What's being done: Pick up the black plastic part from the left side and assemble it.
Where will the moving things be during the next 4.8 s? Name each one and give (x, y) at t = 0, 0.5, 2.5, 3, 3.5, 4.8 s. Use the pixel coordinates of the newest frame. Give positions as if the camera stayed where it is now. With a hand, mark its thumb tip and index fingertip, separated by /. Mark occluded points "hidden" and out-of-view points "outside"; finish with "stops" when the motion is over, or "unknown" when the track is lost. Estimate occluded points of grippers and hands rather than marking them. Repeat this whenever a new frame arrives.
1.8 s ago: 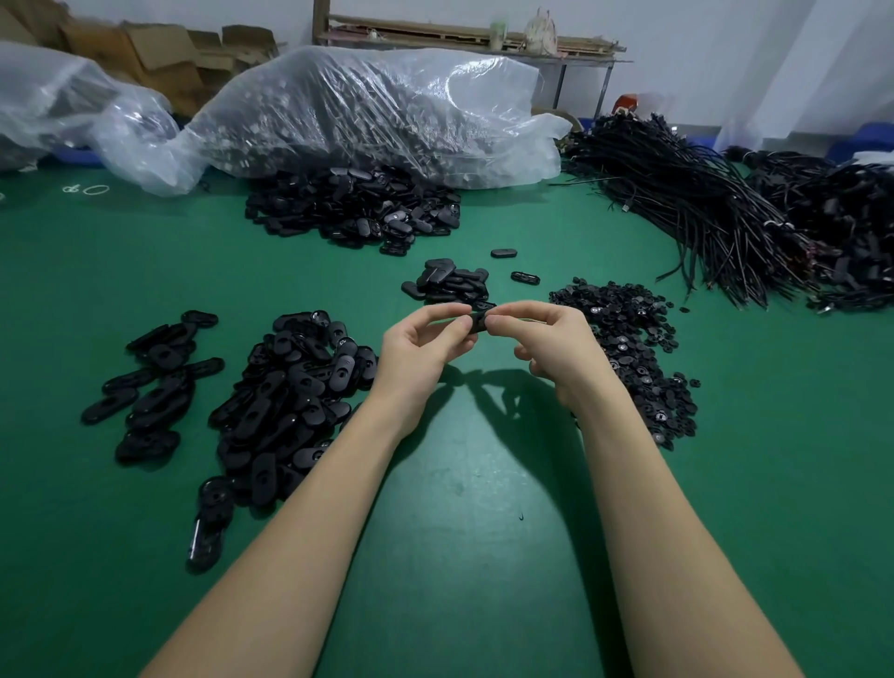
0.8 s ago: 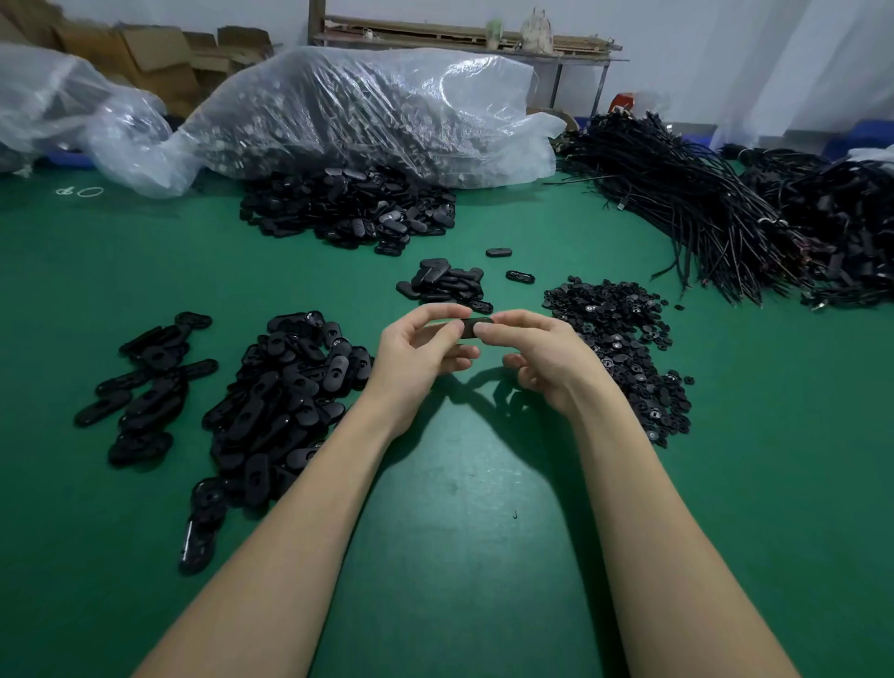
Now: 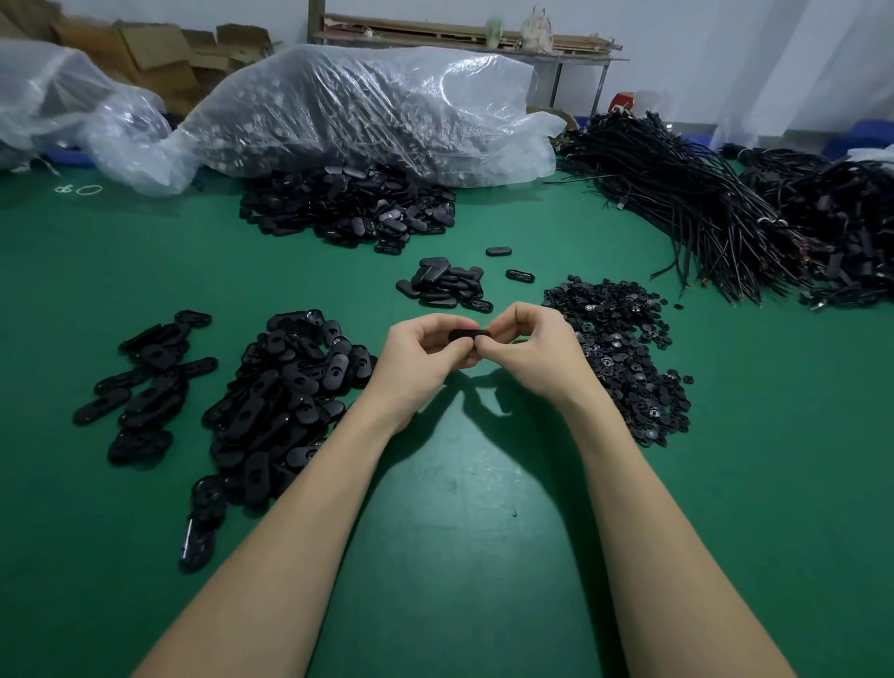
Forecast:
black oval plastic shell: hidden hidden hidden (371, 344) (477, 323) (476, 319)
right hand: (477, 340)/(489, 340) (485, 322)/(492, 323) (370, 337)/(369, 329) (371, 332)/(363, 330) (489, 316)/(490, 312) (534, 305)/(525, 307)

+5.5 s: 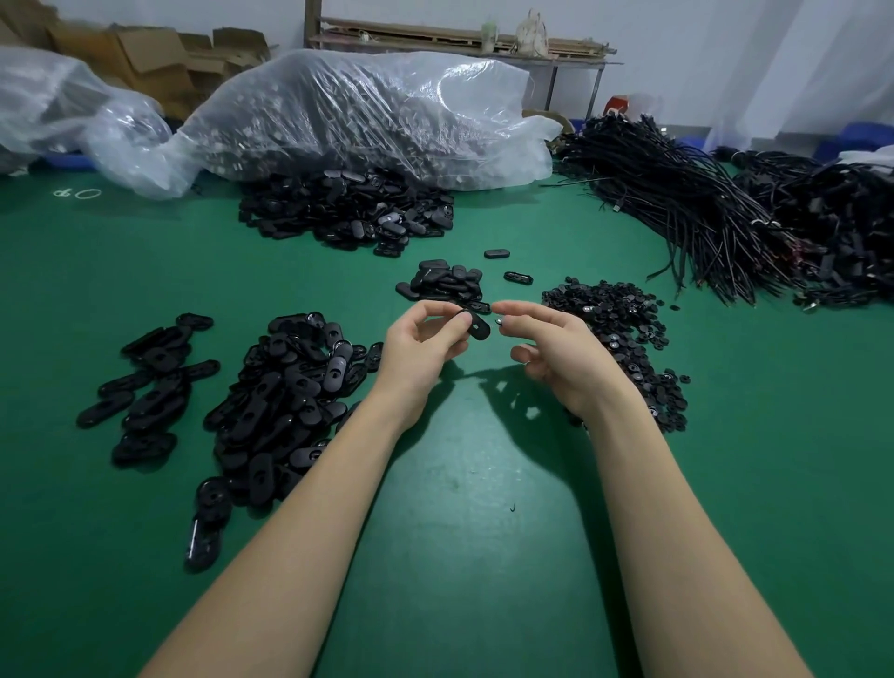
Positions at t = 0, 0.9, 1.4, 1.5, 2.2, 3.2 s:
left hand: (467, 317)/(464, 315) (474, 318)/(479, 304) (477, 319)/(482, 306) (478, 321)/(484, 307) (477, 343)/(479, 328) (479, 345)/(482, 335)
right hand: (498, 324)/(490, 312) (495, 319)/(498, 320) (489, 317)/(493, 320) (488, 318)/(492, 320) (481, 330)/(489, 328) (485, 342)/(494, 342)

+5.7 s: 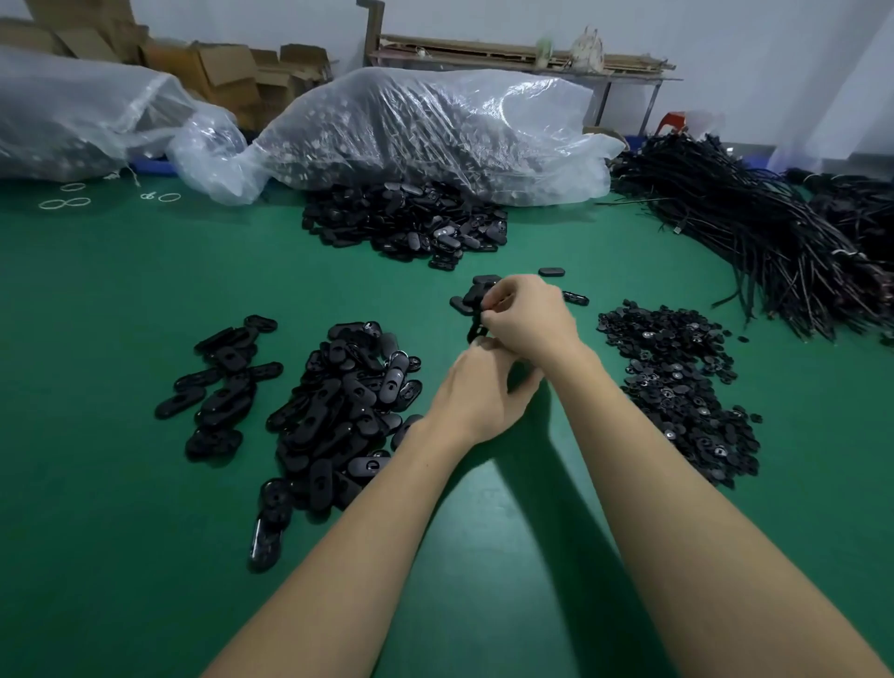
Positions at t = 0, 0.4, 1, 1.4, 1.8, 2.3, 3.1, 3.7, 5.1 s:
black oval plastic shell: (476, 328) (548, 341) (536, 346) (528, 343) (530, 354) (530, 344) (534, 330) (542, 332) (542, 344)
left hand: (529, 368)/(518, 360) (533, 342)/(528, 327) (537, 358)/(532, 326) (531, 354)/(536, 320) (534, 342)/(515, 335) (520, 328)/(518, 324) (516, 338)/(522, 321) (532, 342)/(531, 323) (526, 344)/(540, 332)
right hand: (490, 313)/(479, 310) (559, 337)/(553, 333) (634, 378)/(623, 371) (628, 383)/(618, 378) (562, 334)/(559, 328) (549, 338)/(555, 326) (551, 344)/(549, 331) (554, 335)/(561, 329) (544, 340)/(561, 339)

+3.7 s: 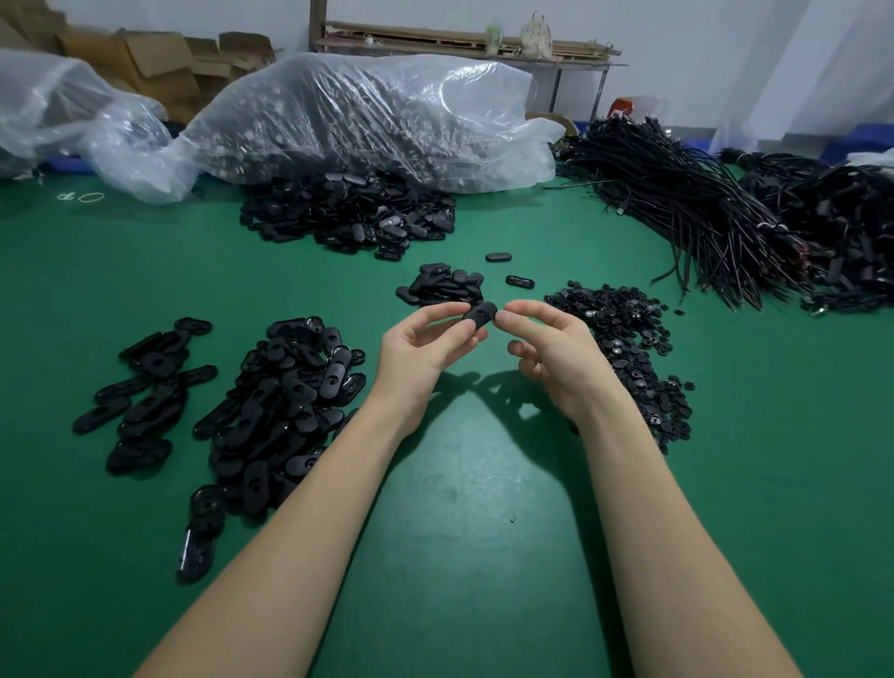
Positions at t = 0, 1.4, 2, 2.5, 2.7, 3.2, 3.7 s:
black oval plastic shell: (479, 316) (480, 328) (470, 328) (472, 337) (470, 335) (459, 306) hidden
left hand: (472, 327)/(471, 308) (467, 330)/(479, 316) (473, 337)/(475, 326) (470, 343)/(475, 335) (467, 339)/(471, 332) (464, 313)/(454, 298) (444, 269)/(416, 258)
right hand: (493, 319)/(501, 312) (484, 324)/(501, 322) (483, 326)/(486, 327) (479, 340)/(486, 342) (476, 336)/(483, 339) (494, 315)/(495, 318) (482, 323)/(481, 331)

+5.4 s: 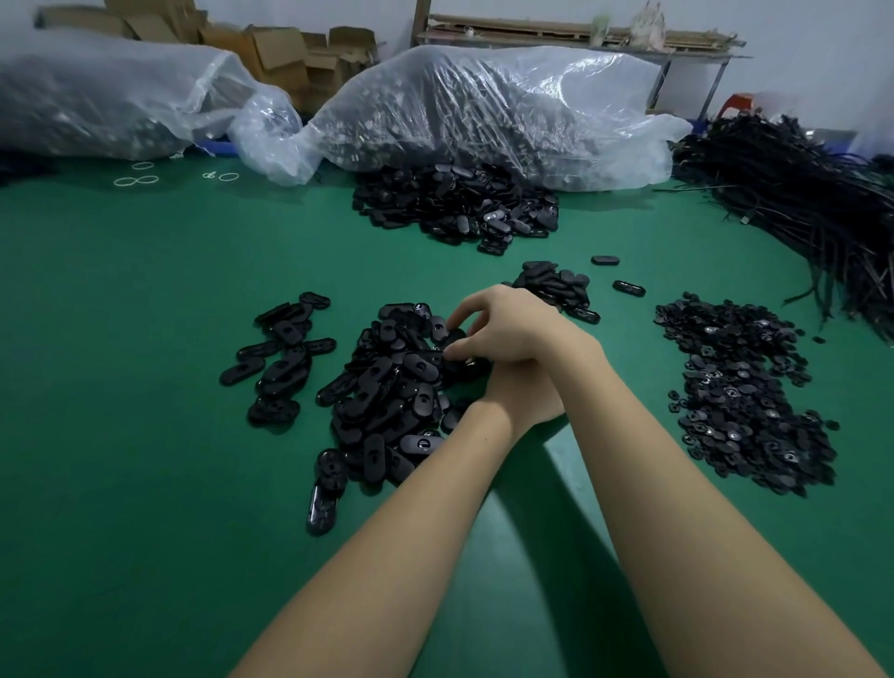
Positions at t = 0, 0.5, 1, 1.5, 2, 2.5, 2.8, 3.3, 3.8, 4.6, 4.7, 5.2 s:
black oval plastic shell: hidden hidden (594, 302) (602, 348) (594, 346) (594, 336) (595, 330) (594, 328) (594, 331) (578, 334) (580, 335) (585, 344)
right hand: (439, 345)/(442, 329) (474, 331)/(467, 317) (595, 299)/(594, 291) (609, 339)/(613, 327) (670, 387)/(671, 383) (635, 334)/(640, 335) (623, 335)/(620, 324) (623, 329)/(622, 325) (603, 331)/(609, 334) (593, 336)/(597, 336) (593, 336)/(599, 338) (593, 348)/(603, 348)

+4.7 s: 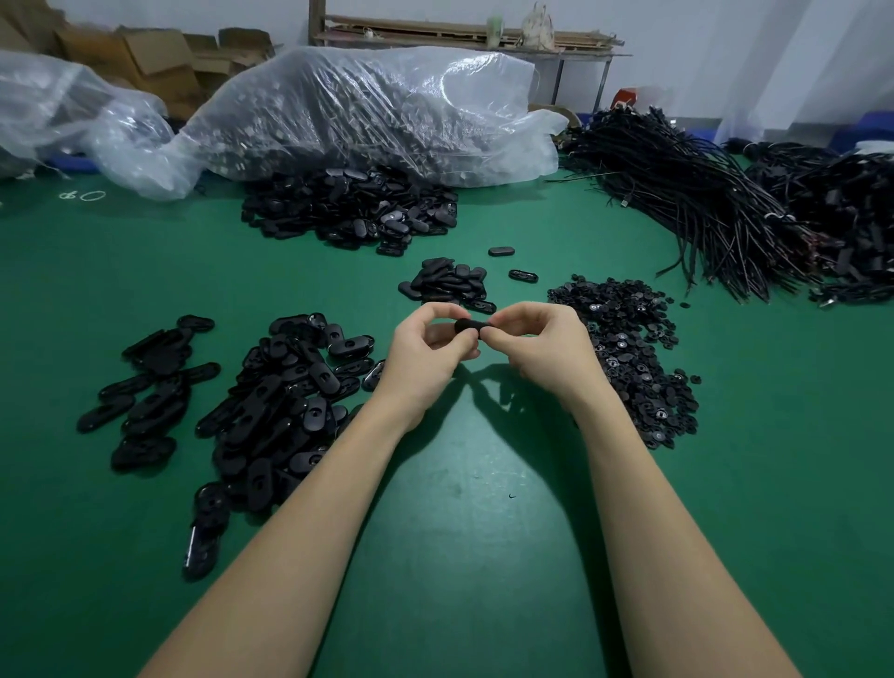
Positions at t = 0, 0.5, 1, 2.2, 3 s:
black oval plastic shell: (471, 327) (477, 335) (477, 331) (480, 337) (441, 270)
left hand: (471, 333)/(467, 320) (475, 338)/(469, 330) (476, 337)/(474, 326) (477, 344)/(481, 337) (448, 272)/(437, 264)
right hand: (482, 326)/(488, 327) (485, 337)/(494, 337) (486, 339)/(496, 339) (484, 345)/(495, 346) (490, 316)/(487, 323)

